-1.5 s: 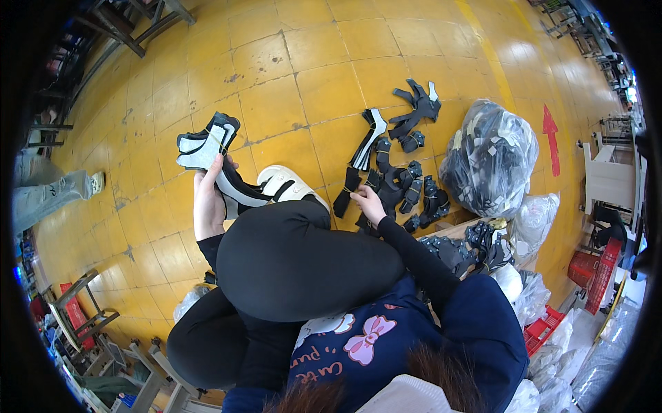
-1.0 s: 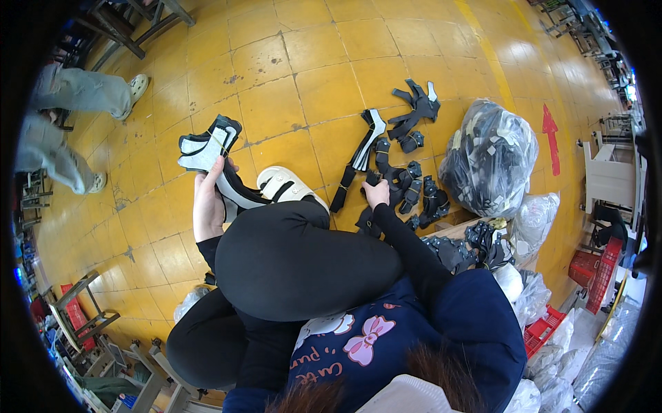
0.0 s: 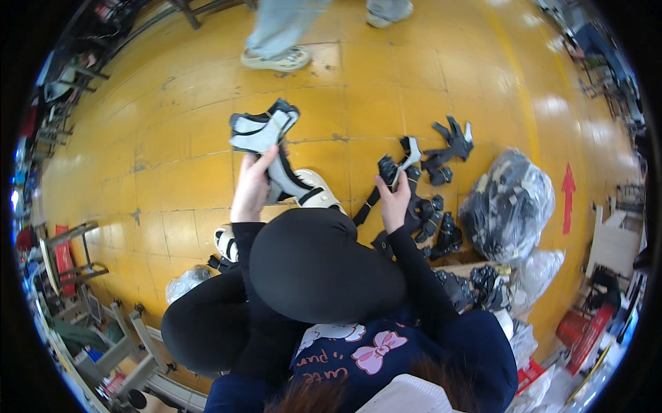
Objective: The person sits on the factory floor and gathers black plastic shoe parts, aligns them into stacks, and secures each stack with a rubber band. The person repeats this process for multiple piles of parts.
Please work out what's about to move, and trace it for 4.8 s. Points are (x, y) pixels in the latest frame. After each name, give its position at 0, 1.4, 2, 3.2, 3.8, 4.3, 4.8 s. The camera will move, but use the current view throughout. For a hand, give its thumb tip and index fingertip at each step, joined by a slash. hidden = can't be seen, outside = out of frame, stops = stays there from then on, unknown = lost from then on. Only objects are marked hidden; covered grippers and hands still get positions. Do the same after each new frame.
large stack of white-and-black shoe parts: (269, 142) (271, 153) (293, 127) (278, 138) (277, 119) (273, 124) (286, 127)
banded bundle of long black strips: (367, 205) (360, 185) (290, 140) (269, 158) hidden hidden hidden
thin bundle of curved white-and-black shoe parts: (411, 157) (411, 157) (411, 157) (396, 149) (267, 137) (261, 141) (262, 146)
small bundle of black-and-grey shoe parts: (389, 171) (246, 155) (265, 149) (247, 159) hidden hidden hidden
left hand: (268, 145)/(274, 139) (251, 161)/(269, 132) (286, 158)/(290, 142) (270, 164)/(286, 134) (264, 147)/(283, 127) (270, 157)/(283, 144) (265, 171)/(278, 154)
right hand: (379, 176)/(387, 169) (351, 190)/(363, 187) (295, 155)/(302, 121) (401, 161)/(398, 158) (297, 172)/(291, 129) (279, 192)/(280, 135) (271, 194)/(279, 121)

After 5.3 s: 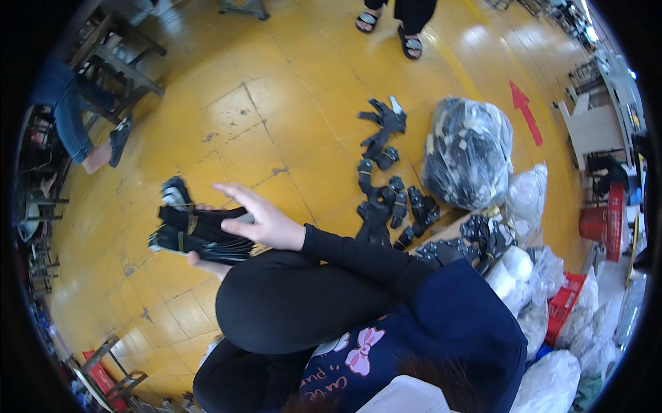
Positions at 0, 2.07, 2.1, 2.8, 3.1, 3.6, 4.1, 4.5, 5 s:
large stack of white-and-black shoe parts: (191, 215) (108, 387) (109, 389) (112, 385) (110, 385) (109, 384) (114, 382) (127, 376) (112, 260)
banded bundle of long black strips: (193, 221) hidden hidden hidden hidden hidden hidden hidden (96, 254)
thin bundle of curved white-and-black shoe parts: (188, 243) hidden hidden hidden hidden hidden hidden hidden (74, 324)
left hand: (190, 256)/(190, 213) (187, 252)/(190, 227) (188, 253)/(191, 227) (191, 257)/(193, 230) (190, 256)/(193, 229) (191, 253)/(194, 227) (189, 256)/(194, 229) (170, 262)/(174, 223) (98, 316)/(95, 217)
right hand: (226, 228)/(218, 186) (365, 256)/(369, 249) (363, 257)/(368, 249) (373, 253)/(374, 256) (382, 245)/(382, 244) (411, 214)/(411, 208) (408, 214)/(413, 213) (406, 187)/(405, 189) (276, 141)/(270, 131)

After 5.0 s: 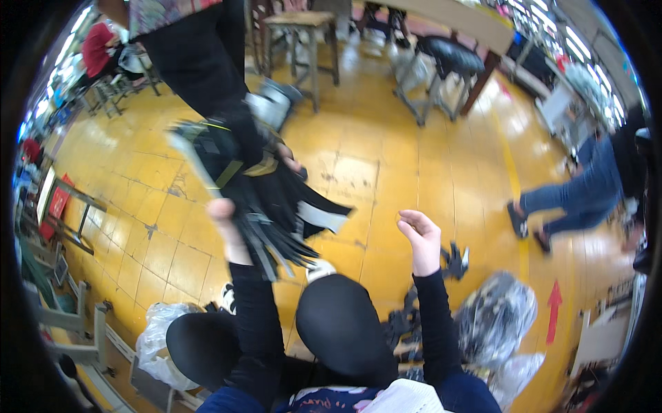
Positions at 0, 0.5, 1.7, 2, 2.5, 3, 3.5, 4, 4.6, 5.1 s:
large stack of white-and-black shoe parts: (271, 186) (303, 192) (335, 245) (326, 250) (340, 226) (321, 214) (324, 232) (337, 254) (310, 217) (277, 234)
banded bundle of long black strips: (262, 167) (289, 199) hidden hidden hidden hidden hidden hidden hidden hidden
thin bundle of curved white-and-black shoe parts: (222, 178) (264, 201) hidden hidden hidden hidden hidden hidden hidden hidden
yellow rubber band: hidden hidden (329, 181) (287, 218) (331, 237) (372, 212) (328, 224) (357, 211) (313, 221) hidden
left hand: (221, 199)/(272, 146) (252, 214)/(307, 167) (321, 254)/(333, 240) (331, 252)/(342, 234) (351, 240)/(341, 221) (314, 219)/(318, 212) (304, 249)/(318, 220) (326, 244)/(333, 244) (306, 218)/(303, 218) (287, 226)/(266, 222)
right hand: (401, 223)/(401, 214) (350, 171)/(361, 149) (346, 241)/(318, 164) (319, 269)/(283, 209) (330, 279)/(332, 241) (479, 213)/(467, 207) (355, 245)/(360, 192) (351, 227)/(338, 220) (387, 237)/(382, 231) (368, 269)/(347, 272)

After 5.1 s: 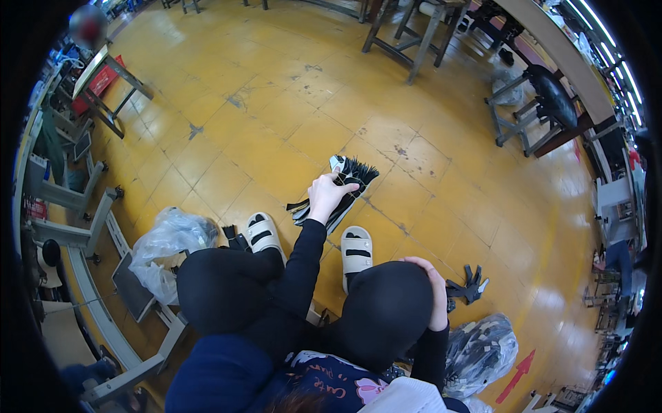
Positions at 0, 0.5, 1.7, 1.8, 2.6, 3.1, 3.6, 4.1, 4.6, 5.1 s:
large stack of white-and-black shoe parts: (341, 188) (339, 206) (322, 224) (322, 224) (322, 224) (322, 224) hidden hidden hidden hidden
banded stack of small black pieces: hidden hidden (184, 271) (185, 268) (192, 240) (328, 205) (466, 240) (443, 245) stops
left hand: (357, 186)/(335, 171) (347, 199)/(337, 196) (194, 266)/(192, 262) (192, 266)/(185, 261) (199, 236)/(194, 230) (333, 223)/(324, 171) (458, 265)/(461, 219) (436, 266)/(449, 235) (440, 269)/(447, 240) (438, 262)/(447, 238)
right hand: (433, 268)/(408, 261) (429, 268)/(402, 260) (420, 255)/(392, 233) (420, 257)/(389, 240) (385, 251)/(370, 234) (387, 242)/(402, 212) (454, 258)/(473, 243) (442, 261)/(453, 248) (444, 259)/(454, 248) (446, 254)/(453, 247)

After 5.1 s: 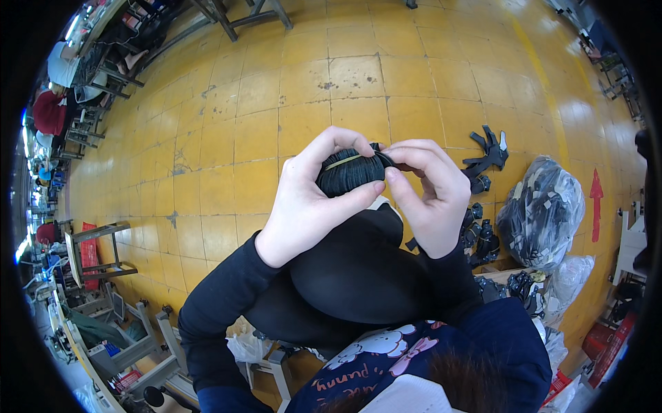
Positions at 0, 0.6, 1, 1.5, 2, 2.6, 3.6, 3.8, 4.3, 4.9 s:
left hand: (378, 187)/(367, 154) (373, 180)/(363, 147) (378, 183)/(367, 148) (371, 179)/(371, 147) (374, 182)/(372, 147) (371, 183)/(372, 146) (375, 184)/(378, 145) (370, 190)/(372, 149) (367, 191)/(374, 150) (366, 188)/(378, 146)
right hand: (390, 167)/(391, 154) (388, 174)/(387, 151) (386, 172)/(387, 154) (385, 168)/(386, 155) (388, 168)/(387, 155) (382, 170)/(384, 156) (382, 173)/(388, 164) (386, 172)/(387, 165) (380, 177)/(385, 166) (389, 168)/(388, 161)

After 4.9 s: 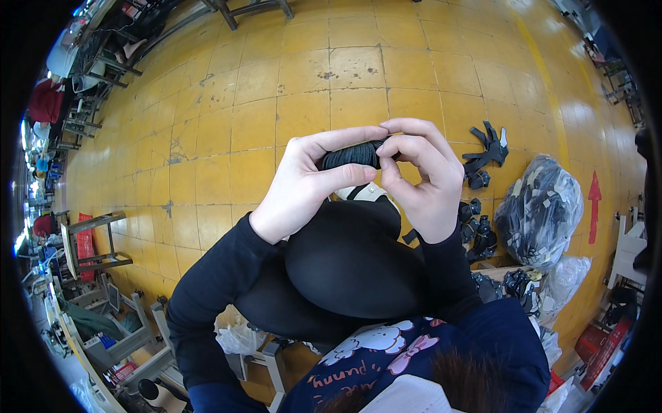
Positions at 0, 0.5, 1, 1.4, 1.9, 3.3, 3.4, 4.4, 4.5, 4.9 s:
banded stack of small black pieces: (354, 157) (354, 161) (361, 166) (361, 166) (363, 168) (370, 178) (370, 178) (371, 168) stops
left hand: (366, 179)/(378, 136) (365, 175)/(378, 141) (374, 190)/(386, 144) (376, 185)/(388, 142) (377, 195)/(387, 144) (370, 200)/(391, 150) (369, 202)/(391, 150) (364, 195)/(388, 142) stops
right hand: (390, 159)/(388, 152) (379, 166)/(385, 156) (388, 167)/(390, 157) (390, 166)/(390, 157) (380, 176)/(391, 159) (375, 189)/(388, 171) (374, 189)/(388, 170) (385, 175)/(376, 165) (384, 174)/(377, 165) (384, 171)/(382, 162)

